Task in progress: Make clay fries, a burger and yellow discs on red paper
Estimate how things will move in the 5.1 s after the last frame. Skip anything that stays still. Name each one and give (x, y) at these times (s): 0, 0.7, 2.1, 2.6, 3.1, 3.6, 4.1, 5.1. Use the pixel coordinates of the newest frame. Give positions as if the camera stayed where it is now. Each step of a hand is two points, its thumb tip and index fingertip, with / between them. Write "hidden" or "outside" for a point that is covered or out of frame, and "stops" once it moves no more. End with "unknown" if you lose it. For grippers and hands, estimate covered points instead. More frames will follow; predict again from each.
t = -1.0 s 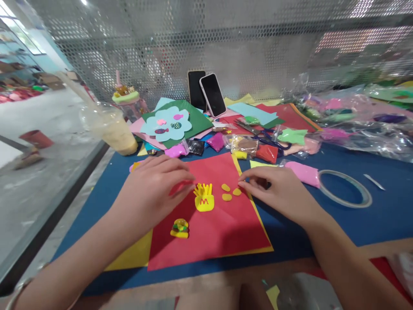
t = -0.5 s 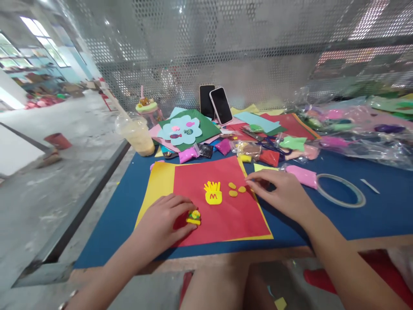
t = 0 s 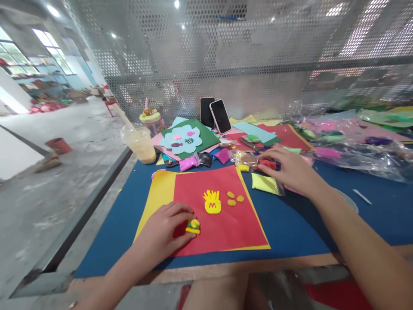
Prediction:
bag of tan clay: (246, 158) (242, 149) (254, 160) (252, 131) (233, 134) stops
left hand: (193, 232)/(197, 222) (219, 180)/(216, 169) (230, 163)/(231, 164) (189, 200)/(191, 200) (185, 226)/(191, 201) (244, 219)/(236, 200) (247, 220)/(241, 200) (239, 211)/(240, 202)
right hand: (259, 166)/(258, 162) (245, 156)/(246, 147) (255, 150)/(255, 151) (258, 125)/(255, 122) (262, 210)/(240, 200) (265, 207)/(248, 195) (274, 203)/(259, 195) (280, 204)/(264, 198)

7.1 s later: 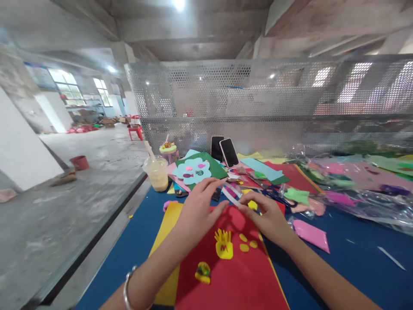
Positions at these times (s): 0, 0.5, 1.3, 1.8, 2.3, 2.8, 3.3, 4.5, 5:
white tape roll: (232, 195) (237, 199) (239, 187) (252, 191) (253, 200) (252, 193) (246, 188) (247, 187) (243, 187)
left hand: (226, 204)/(230, 189) (229, 198)/(234, 190) (231, 186)/(228, 175) (240, 202)/(244, 194) (249, 209)/(250, 209) (243, 203)/(244, 204) (240, 199)/(239, 203) (238, 205)/(237, 221) (223, 195)/(226, 191)
right hand: (240, 206)/(240, 207) (246, 209)/(246, 206) (254, 200)/(244, 194) (266, 192)/(262, 193) (259, 199)/(251, 197) (262, 195)/(254, 190) (257, 190)/(251, 191) (259, 188)/(256, 191) (254, 193)/(248, 200)

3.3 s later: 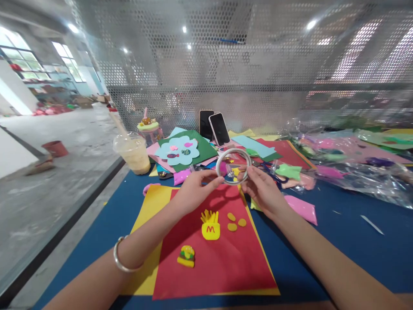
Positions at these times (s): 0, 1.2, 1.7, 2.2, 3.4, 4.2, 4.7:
white tape roll: (234, 166) (236, 165) (231, 165) (223, 175) (225, 180) (223, 180) (219, 184)
left hand: (227, 178)/(226, 183) (225, 186)/(223, 202) (209, 175)/(212, 171) (219, 172)/(220, 160) (217, 178)/(215, 174) (215, 171)/(214, 174) (217, 174)/(213, 178)
right hand: (247, 167)/(239, 169) (249, 165)/(246, 169) (243, 171)/(236, 179) (231, 190)/(228, 195) (230, 187)/(231, 194) (228, 186)/(226, 196) (228, 183)/(229, 193)

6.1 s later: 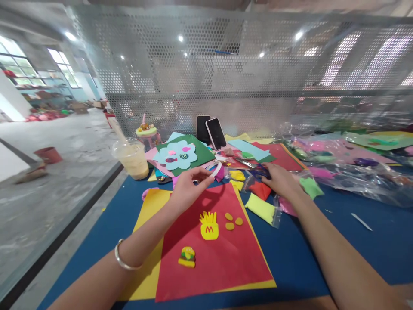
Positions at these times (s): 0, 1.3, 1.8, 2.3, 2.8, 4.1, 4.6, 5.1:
white tape roll: (213, 171) (202, 161) (202, 160) (202, 161) (201, 159) stops
blue-handled scissors: (257, 171) (238, 178) (239, 176) (240, 177) (239, 177) (250, 170) (242, 175) (239, 175)
left hand: (216, 178)/(213, 180) (209, 171)/(207, 173) (209, 171)/(206, 173) (210, 171)/(207, 169) (209, 172)/(207, 165) (211, 170)/(210, 165) (211, 171)/(211, 167) (210, 173)/(211, 173)
right hand: (262, 176)/(261, 167) (237, 190)/(244, 172) (242, 187)/(245, 169) (242, 189)/(246, 171) (243, 186)/(248, 171) (248, 181)/(263, 166) (244, 186)/(252, 171) (247, 186)/(252, 173)

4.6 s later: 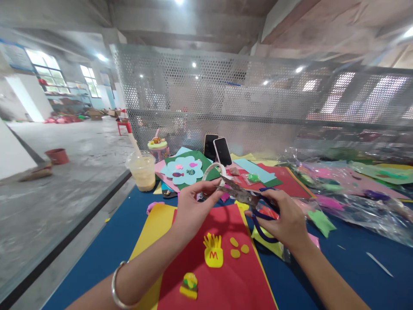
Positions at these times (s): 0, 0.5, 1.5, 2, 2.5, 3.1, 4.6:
left hand: (222, 192)/(222, 187) (221, 193)/(222, 193) (222, 194)/(220, 195) (222, 195)/(221, 198) (222, 194)/(221, 196) (222, 194)/(210, 173) (217, 194)/(212, 177)

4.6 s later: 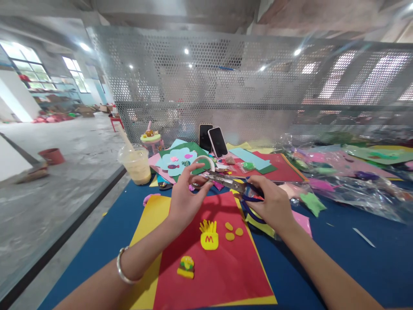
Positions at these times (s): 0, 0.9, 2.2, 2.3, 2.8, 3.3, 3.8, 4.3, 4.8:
white tape roll: (203, 170) (201, 172) (207, 195) (207, 195) (207, 195) (207, 195) (206, 192) stops
blue-handled scissors: (241, 187) (247, 176) (237, 190) (237, 190) (238, 190) (238, 189) (247, 184) (263, 192) (263, 192)
left hand: (210, 183)/(204, 167) (211, 181)/(203, 164) (208, 178)/(208, 180) (208, 178)/(208, 180) (209, 179)/(209, 179) (207, 178)/(209, 181) (213, 180)/(213, 183) (223, 193)/(223, 197) (227, 206)/(227, 210)
right hand: (243, 193)/(246, 182) (248, 185)/(259, 177) (240, 195)/(242, 182) (240, 195)/(242, 183) (240, 194)/(243, 182) (242, 194)/(243, 182) (252, 190)/(254, 178) (236, 207)/(238, 210) (231, 223)/(232, 224)

